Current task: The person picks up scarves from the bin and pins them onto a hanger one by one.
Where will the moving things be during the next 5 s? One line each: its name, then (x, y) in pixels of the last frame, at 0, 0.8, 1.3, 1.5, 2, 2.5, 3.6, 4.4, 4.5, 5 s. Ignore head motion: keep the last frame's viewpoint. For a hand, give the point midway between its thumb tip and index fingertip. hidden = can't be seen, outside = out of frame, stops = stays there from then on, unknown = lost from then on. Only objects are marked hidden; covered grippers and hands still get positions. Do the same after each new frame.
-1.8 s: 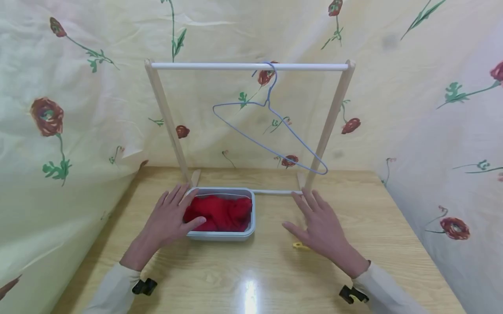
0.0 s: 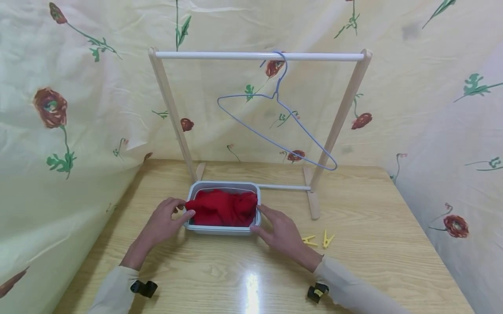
red scarf: (222, 208) (224, 207) (224, 206) (224, 206) (221, 204) (225, 204) (227, 204) (214, 201) (213, 199) (209, 190)
left hand: (199, 209) (221, 208) (230, 205) (224, 202) (219, 196) (231, 208) (235, 210) (218, 187) (217, 185) (207, 170)

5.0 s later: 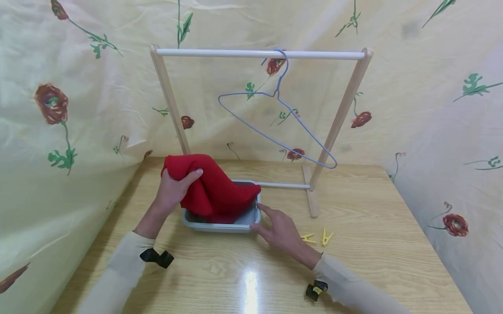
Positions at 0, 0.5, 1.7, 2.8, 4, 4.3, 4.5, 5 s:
red scarf: (210, 188) (209, 181) (202, 167) (203, 172) (202, 173) (203, 169) (204, 167) (207, 158)
left hand: (208, 168) (205, 158) (196, 138) (197, 146) (198, 148) (198, 144) (200, 141) (204, 133)
right hand: (262, 215) (262, 215) (275, 205) (317, 124) (303, 120) (306, 116) (309, 112) (314, 109)

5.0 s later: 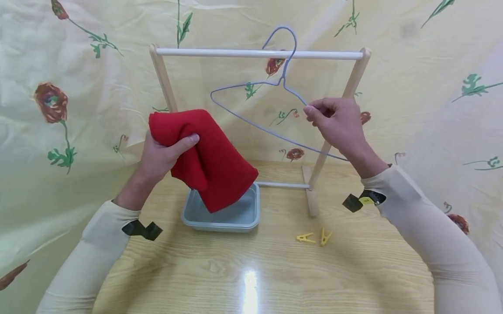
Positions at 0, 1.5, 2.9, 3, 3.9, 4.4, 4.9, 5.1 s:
red scarf: (206, 157) (244, 147) (245, 162) (244, 161) (245, 166) (247, 163) (250, 166) (249, 160)
blue wire hanger: (280, 106) (260, 155) (260, 153) (259, 150) (258, 145) (255, 146) (251, 149) (247, 148)
left hand: (202, 132) (242, 119) (242, 142) (242, 141) (248, 154) (250, 143) (254, 141) (251, 136)
right hand: (313, 109) (291, 155) (290, 158) (290, 156) (291, 153) (289, 155) (287, 161) (285, 163)

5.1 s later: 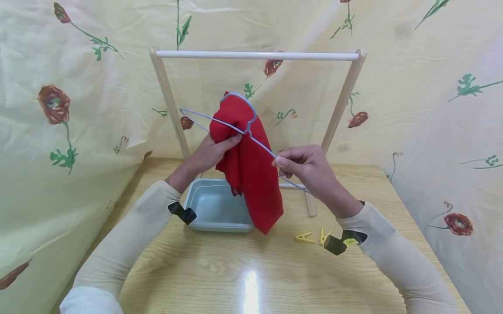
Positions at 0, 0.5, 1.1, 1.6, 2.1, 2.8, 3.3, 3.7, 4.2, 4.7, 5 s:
red scarf: (248, 160) (242, 171) (244, 173) (240, 173) (237, 177) (238, 191) (243, 200) (244, 196) (247, 179) (243, 182) (243, 187)
left hand: (251, 136) (241, 134) (240, 124) (234, 122) (234, 127) (243, 140) (257, 172) (253, 174) (242, 135) (244, 137) (249, 149)

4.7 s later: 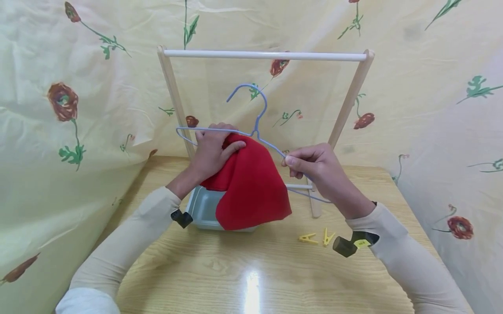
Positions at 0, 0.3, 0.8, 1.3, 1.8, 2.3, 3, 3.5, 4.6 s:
red scarf: (248, 182) (248, 187) (256, 201) (259, 201) (262, 191) (254, 165) (264, 192) (267, 195) (259, 190)
blue wire hanger: (253, 153) (254, 152) (255, 153) (253, 154) (251, 155) (252, 157) (255, 153) (256, 153) (265, 148)
left hand: (250, 137) (254, 149) (264, 176) (259, 174) (251, 163) (244, 148) (257, 168) (252, 173) (236, 175)
right hand: (293, 163) (294, 161) (295, 158) (292, 160) (291, 160) (292, 163) (296, 157) (296, 157) (302, 152)

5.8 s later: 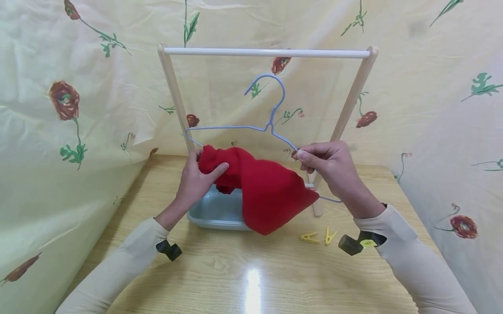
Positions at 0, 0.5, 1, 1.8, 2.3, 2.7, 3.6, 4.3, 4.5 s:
red scarf: (259, 184) (260, 186) (261, 189) (254, 181) (252, 180) (254, 185) (257, 189) (260, 195) (259, 197)
left hand: (224, 158) (226, 160) (230, 164) (228, 157) (226, 152) (225, 152) (217, 163) (260, 172) (285, 180)

